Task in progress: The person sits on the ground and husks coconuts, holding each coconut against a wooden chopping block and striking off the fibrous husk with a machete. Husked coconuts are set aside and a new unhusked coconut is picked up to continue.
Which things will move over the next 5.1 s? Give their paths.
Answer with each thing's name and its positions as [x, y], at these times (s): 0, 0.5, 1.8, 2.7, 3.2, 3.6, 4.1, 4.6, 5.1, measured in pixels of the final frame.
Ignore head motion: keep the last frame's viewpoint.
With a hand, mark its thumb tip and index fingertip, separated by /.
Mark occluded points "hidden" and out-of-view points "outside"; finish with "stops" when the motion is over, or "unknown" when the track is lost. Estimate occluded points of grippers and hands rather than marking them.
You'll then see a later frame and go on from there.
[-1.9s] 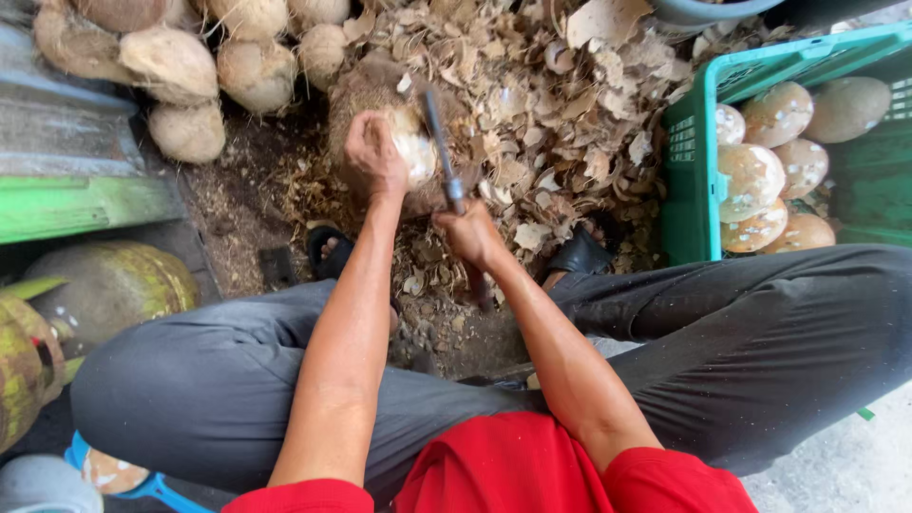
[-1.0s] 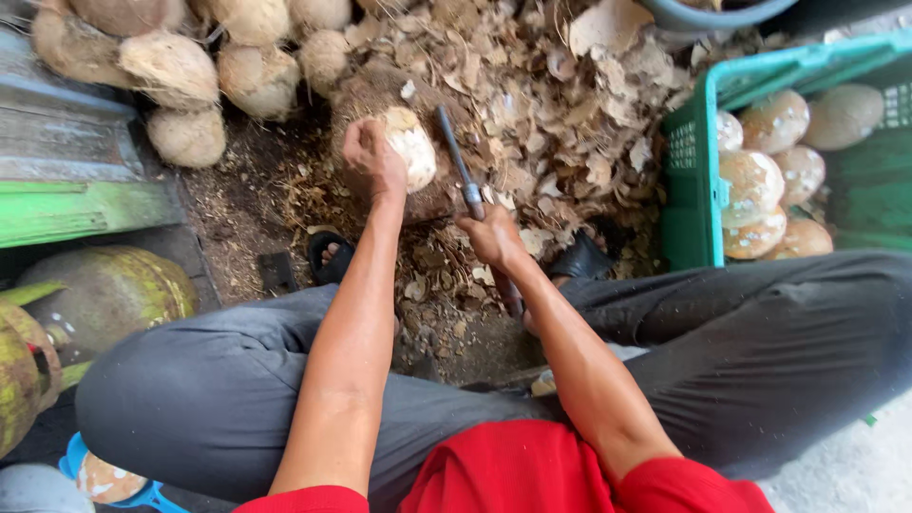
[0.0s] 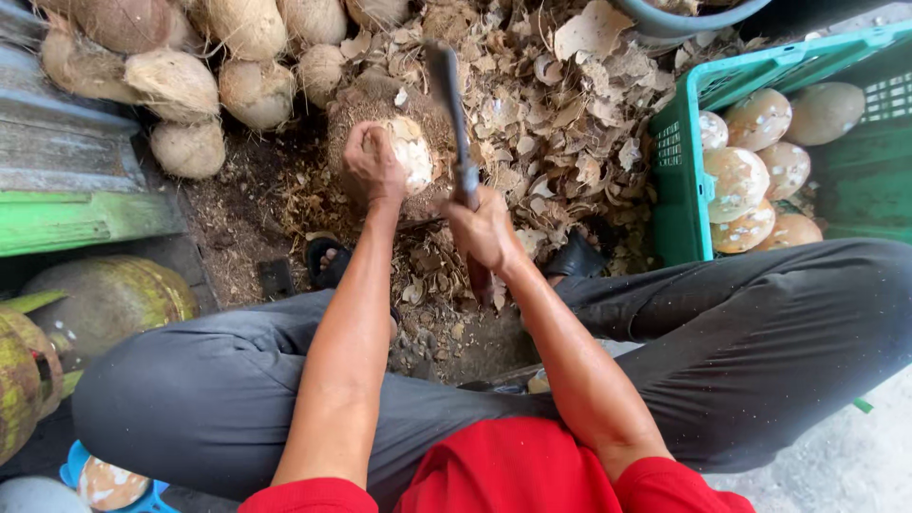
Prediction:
pale partly shelled coconut: [400, 154] [400, 158] [380, 158] [391, 164] [391, 166] [388, 165] [378, 161] [392, 163] [401, 163]
machete with wooden handle: [465, 161] [483, 149] [530, 129] [467, 154] [448, 189] [460, 183] [458, 185] [446, 194] [468, 180]
left hand: [369, 126]/[381, 137] [368, 134]/[380, 139] [390, 144]/[356, 122] [368, 127]/[377, 141] [371, 135]/[373, 142] [369, 132]/[372, 143] [358, 127]/[356, 139] [374, 124]/[375, 146] [374, 126]/[381, 141]
right hand: [444, 200]/[460, 222] [454, 196]/[463, 213] [505, 164]/[511, 165] [447, 195]/[453, 211] [429, 213]/[441, 234] [427, 215]/[432, 227] [449, 215]/[460, 212] [432, 214]/[448, 233] [454, 220]/[465, 232]

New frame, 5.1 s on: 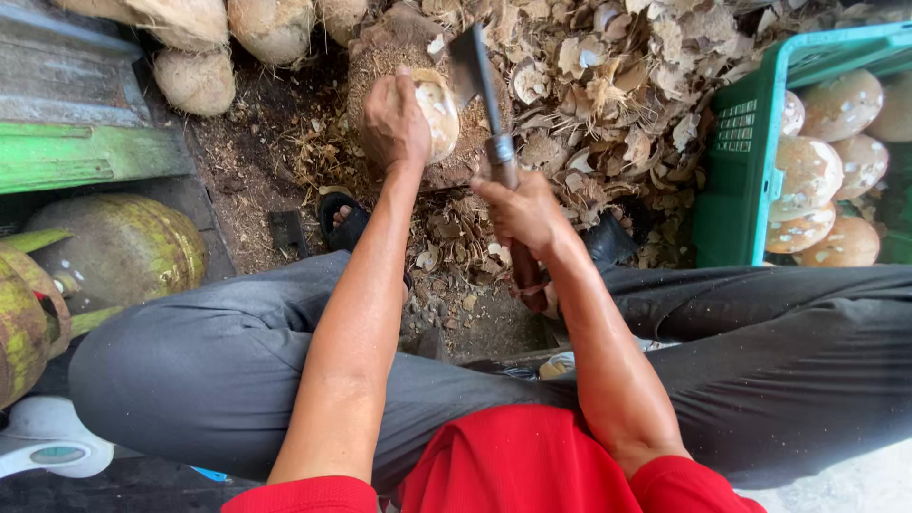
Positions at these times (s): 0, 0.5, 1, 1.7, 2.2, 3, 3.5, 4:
machete with wooden handle: [499, 144] [498, 134] [492, 129] [517, 129] [474, 157] [482, 162] [474, 147] [471, 150]
left hand: [399, 70]/[404, 88] [401, 77]/[398, 87] [396, 71]/[392, 81] [418, 86]/[391, 75] [402, 64]/[396, 78] [402, 72]/[383, 65] [383, 71]/[383, 87] [403, 58]/[385, 68]
right hand: [478, 187]/[489, 201] [473, 173]/[490, 195] [466, 167]/[481, 193] [488, 159]/[501, 180] [460, 185]/[477, 205] [465, 193]/[485, 205] [449, 179]/[467, 199] [450, 182]/[456, 196]

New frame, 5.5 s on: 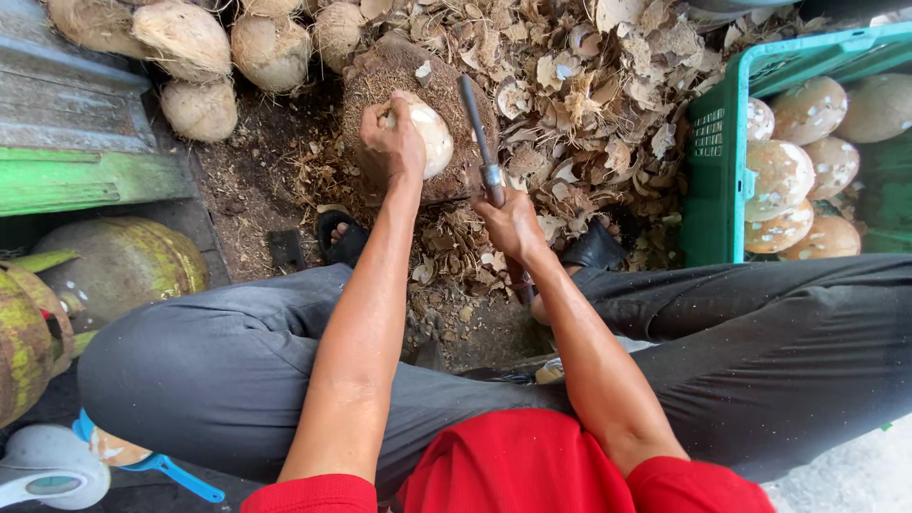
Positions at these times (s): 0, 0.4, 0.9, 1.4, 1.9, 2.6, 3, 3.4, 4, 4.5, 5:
pale partly shelled coconut: [416, 137] [417, 140] [411, 132] [414, 135] [413, 136] [411, 135] [412, 137] [407, 134] [384, 140] [401, 141] [406, 151]
machete with wooden handle: [490, 172] [473, 173] [457, 166] [483, 158] [467, 174] [469, 171] [478, 156] [502, 144] [507, 147] [456, 168] [466, 172]
left hand: [394, 94]/[393, 113] [398, 87]/[395, 108] [397, 79]/[382, 96] [402, 95]/[392, 112] [402, 99]/[394, 115] [398, 105]/[396, 114] [394, 107]/[390, 116] [394, 104]/[365, 108] [382, 123]/[362, 105] [390, 106]/[388, 110] [391, 111]/[388, 113]
right hand: [473, 199]/[486, 214] [465, 207]/[467, 217] [448, 201]/[462, 215] [457, 192]/[471, 205] [453, 193]/[463, 208] [460, 195]/[473, 210] [458, 186]/[472, 202] [487, 180]/[492, 192] [488, 177]/[504, 192] [443, 194]/[460, 211] [451, 194]/[464, 209]

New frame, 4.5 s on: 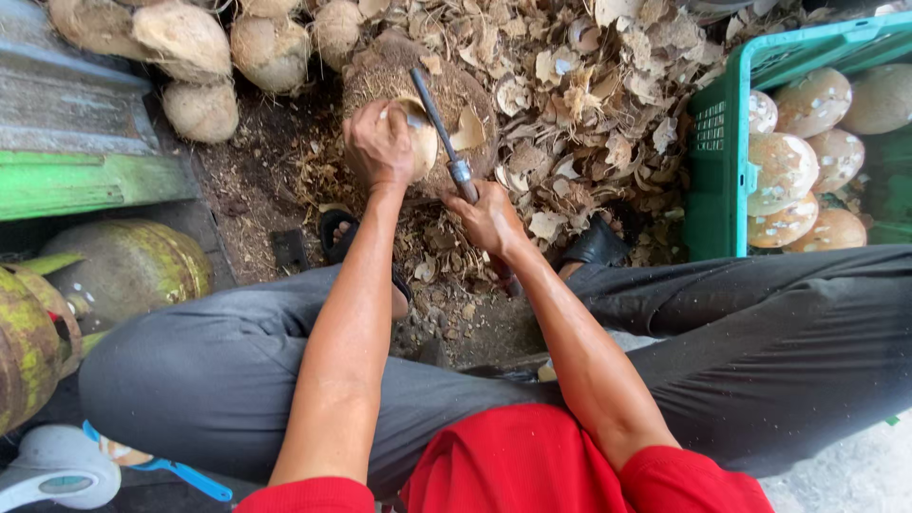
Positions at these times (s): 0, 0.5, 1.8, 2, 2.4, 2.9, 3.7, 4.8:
machete with wooden handle: [457, 167] [467, 171] [464, 163] [460, 169] [458, 177] [486, 147] [490, 137] [479, 157]
right hand: [444, 192]/[462, 210] [452, 193]/[466, 208] [448, 192]/[463, 207] [448, 197]/[453, 207] [444, 198]/[456, 213] [448, 184]/[461, 200] [466, 180]/[477, 196] [463, 195]/[480, 216]

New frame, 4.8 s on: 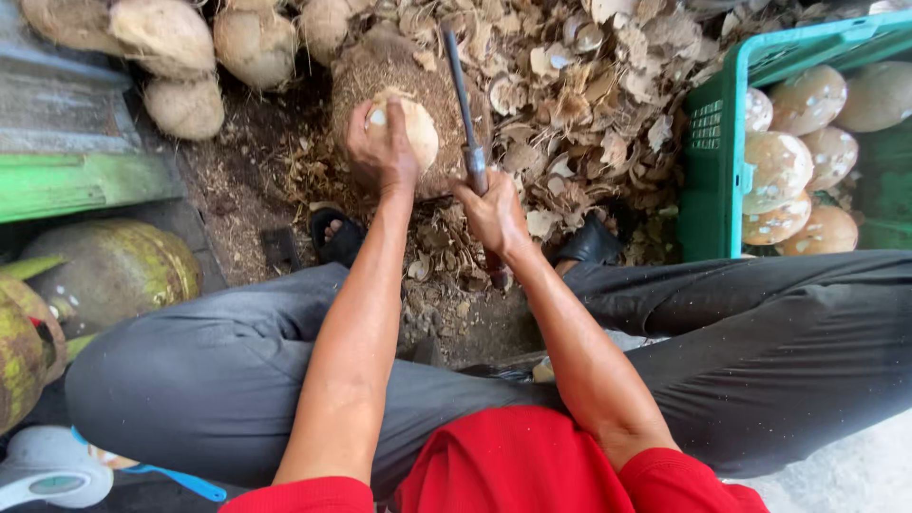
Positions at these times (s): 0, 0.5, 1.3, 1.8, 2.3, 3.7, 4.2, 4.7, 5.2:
machete with wooden handle: [473, 151] [477, 155] [463, 158] [481, 151] [463, 164] [461, 171] [473, 152] [478, 164] [484, 149]
left hand: [396, 104]/[377, 108] [401, 100]/[381, 104] [380, 91]/[390, 109] [390, 87]/[389, 92] [395, 101]/[390, 100] [409, 96]/[371, 87] [386, 94]/[388, 105] [396, 94]/[391, 95] [390, 95]/[389, 103]
right hand: [457, 189]/[474, 211] [461, 189]/[476, 208] [456, 191]/[463, 194] [461, 177]/[475, 193] [449, 191]/[459, 204] [445, 191]/[463, 207] [455, 178]/[470, 200] [461, 186]/[469, 202] [466, 176]/[479, 195]

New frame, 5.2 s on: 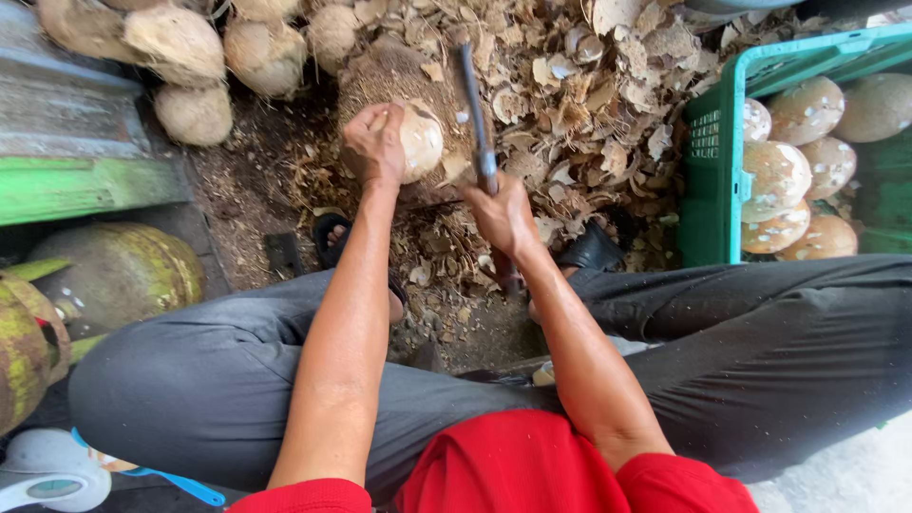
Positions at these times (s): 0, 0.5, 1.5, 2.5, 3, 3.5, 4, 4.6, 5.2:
machete with wooden handle: [484, 157] [484, 152] [467, 178] [463, 172] [476, 171] [458, 170] [474, 172] [460, 171] [468, 172]
left hand: [393, 103]/[392, 111] [395, 99]/[392, 102] [388, 106]/[388, 113] [392, 92]/[391, 102] [399, 101]/[400, 106] [393, 102]/[397, 104] [393, 99]/[402, 110] [398, 90]/[370, 87] [387, 99]/[388, 112]
right hand: [466, 183]/[479, 201] [463, 180]/[480, 203] [448, 203]/[462, 220] [447, 193]/[467, 212] [463, 193]/[472, 210] [449, 193]/[464, 208] [461, 191]/[470, 206] [447, 193]/[459, 208] [458, 199]/[467, 214]

